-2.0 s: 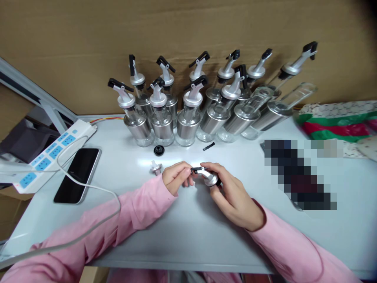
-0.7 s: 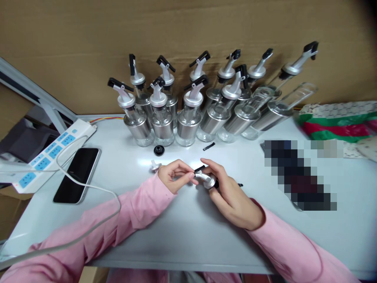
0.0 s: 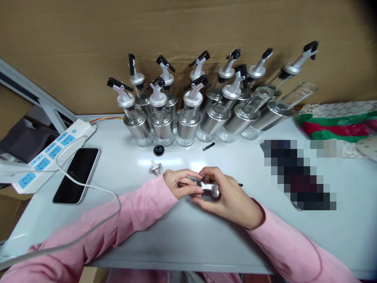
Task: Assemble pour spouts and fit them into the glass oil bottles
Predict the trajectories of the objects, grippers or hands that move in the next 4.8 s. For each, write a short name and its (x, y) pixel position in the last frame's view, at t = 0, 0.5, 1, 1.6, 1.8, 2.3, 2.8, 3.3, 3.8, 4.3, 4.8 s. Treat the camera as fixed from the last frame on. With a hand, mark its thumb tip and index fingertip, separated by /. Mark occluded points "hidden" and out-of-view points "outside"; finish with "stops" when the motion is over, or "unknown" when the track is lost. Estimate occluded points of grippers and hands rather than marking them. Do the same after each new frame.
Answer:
silver pour spout with black flip lever: (210, 189) (212, 194) (214, 195) (213, 192) (213, 192) (212, 191) (211, 191) (211, 191) stops
left hand: (202, 190)/(202, 180) (205, 198)/(199, 191) (206, 198)/(198, 194) (204, 188)/(195, 196) (205, 192)/(196, 198) (201, 187)/(195, 193) (202, 187)/(196, 192) (204, 188)/(197, 192) (205, 186)/(197, 190) (205, 191)/(195, 193) (205, 192)/(197, 197)
right hand: (196, 195)/(199, 177) (201, 197)/(202, 187) (200, 198)/(208, 192) (195, 196)/(203, 176) (195, 196)/(203, 176) (196, 194)/(204, 173) (198, 192)/(199, 180) (199, 190)/(197, 177) (198, 191)/(197, 172) (196, 195)/(204, 174) (199, 193)/(202, 176)

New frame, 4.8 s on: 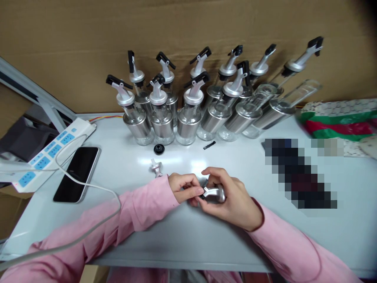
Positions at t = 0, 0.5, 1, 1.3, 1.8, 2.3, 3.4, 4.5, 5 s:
silver pour spout with black flip lever: (214, 193) (214, 197) (214, 197) (214, 197) (217, 196) (218, 194) (224, 194) (318, 83) (349, 70)
glass oil bottle with steel sleeve: (243, 117) (243, 117) (243, 117) (243, 117) (243, 117) (243, 117) (243, 117) (243, 117) (267, 111)
left hand: (205, 191)/(197, 196) (206, 195)/(196, 200) (206, 196)/(198, 201) (205, 195)/(199, 202) (204, 190)/(198, 201) (204, 190)/(197, 200) (205, 188)/(200, 199) (207, 189)/(199, 195) (203, 187)/(198, 177)
right hand: (199, 193)/(202, 175) (200, 197)/(204, 188) (200, 197)/(207, 193) (200, 198)/(209, 194) (201, 195)/(216, 195) (200, 193)/(219, 194) (207, 192)/(219, 191) (299, 101)/(280, 94) (290, 85)/(292, 91)

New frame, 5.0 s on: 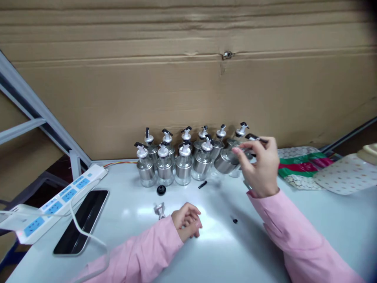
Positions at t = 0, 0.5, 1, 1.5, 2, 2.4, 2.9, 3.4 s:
silver pour spout with black flip lever: (253, 143) (212, 167) (212, 159) (207, 162) (203, 167) (202, 170) (204, 174) (204, 176)
glass oil bottle with steel sleeve: (227, 160) (198, 212) (198, 215) (198, 218) stops
left hand: (202, 223)/(198, 216) (207, 253)/(202, 209) unknown
right hand: (234, 148)/(237, 150) (206, 184)/(209, 189) (213, 168)/(206, 159) (204, 172)/(205, 165) (198, 183)/(200, 168) (193, 193)/(200, 171) (194, 191)/(203, 178) (195, 190)/(204, 183)

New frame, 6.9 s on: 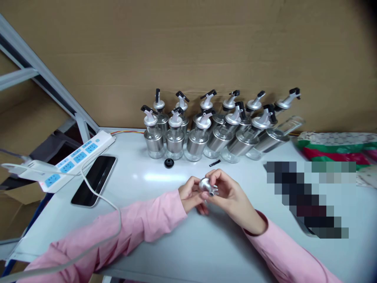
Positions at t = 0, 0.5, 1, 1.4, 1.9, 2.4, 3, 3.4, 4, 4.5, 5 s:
small black nozzle cap: (246, 203) (246, 203) (246, 203) (246, 203) (231, 185) (211, 176) (212, 182) stops
left hand: (208, 192)/(203, 188) (209, 197)/(210, 188) (209, 196)/(210, 199) (210, 196)/(208, 203) (202, 185)/(205, 197) (199, 184)/(204, 199) (200, 185)/(204, 205) stops
right hand: (203, 192)/(214, 187) (205, 187)/(199, 181) (212, 186)/(203, 187) (226, 187)/(224, 190) (230, 187)/(230, 190) (214, 178)/(205, 175) (211, 183)/(210, 180) (212, 184)/(209, 181) (213, 184)/(209, 179) (211, 185)/(209, 184) (215, 182)/(209, 187)

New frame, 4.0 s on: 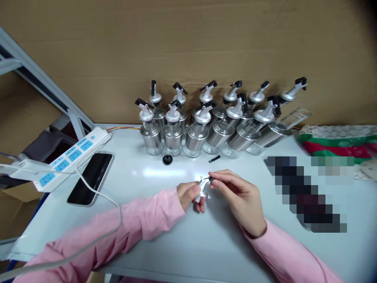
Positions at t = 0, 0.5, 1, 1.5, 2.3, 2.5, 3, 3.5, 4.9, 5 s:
silver pour spout body: (201, 188) (202, 188) (203, 189) (205, 193) (210, 190) (209, 187) (211, 178) (211, 182) (203, 183) (203, 179)
black rubber stopper: (167, 160) (167, 160) (167, 160) (167, 160) (168, 160) (173, 165) (195, 175) (200, 183) (196, 182) (196, 178)
small black nozzle cap: (211, 178) (211, 180) (211, 181) (213, 184) (220, 181) (220, 180) hidden hidden hidden hidden
right hand: (212, 181)/(208, 176) (211, 182)/(208, 181) (214, 179)/(209, 184) (213, 183)/(202, 189) (219, 180)/(206, 185) (219, 178)/(208, 182) (216, 176)/(214, 176) (215, 180)/(215, 181) (206, 183)/(205, 185) (206, 183)/(202, 179)

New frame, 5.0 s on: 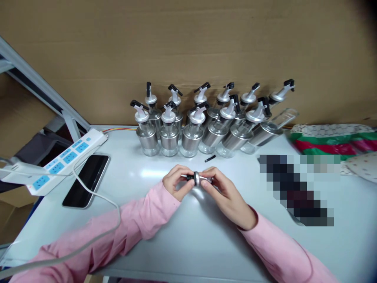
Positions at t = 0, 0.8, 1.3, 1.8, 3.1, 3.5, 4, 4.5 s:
silver pour spout body: (199, 178) (199, 182) (199, 185) (199, 184) (196, 193) (198, 191) (199, 180) (195, 174)
black rubber stopper: (191, 178) (198, 179) (199, 182) (199, 181) (196, 195) (198, 190) (199, 183) (196, 183)
left hand: (193, 181)/(194, 176) (198, 190)/(198, 175) (197, 185)/(197, 178) (200, 190)/(195, 178) (193, 205)/(191, 191) (195, 198)/(194, 185) (198, 194)/(197, 179) (196, 189)/(197, 177)
right hand: (202, 182)/(198, 179) (202, 181)/(197, 174) (201, 185)/(198, 178) (200, 186)/(199, 175) (200, 204)/(202, 199) (200, 195)/(202, 192) (203, 188)/(200, 183) (207, 180)/(204, 175)

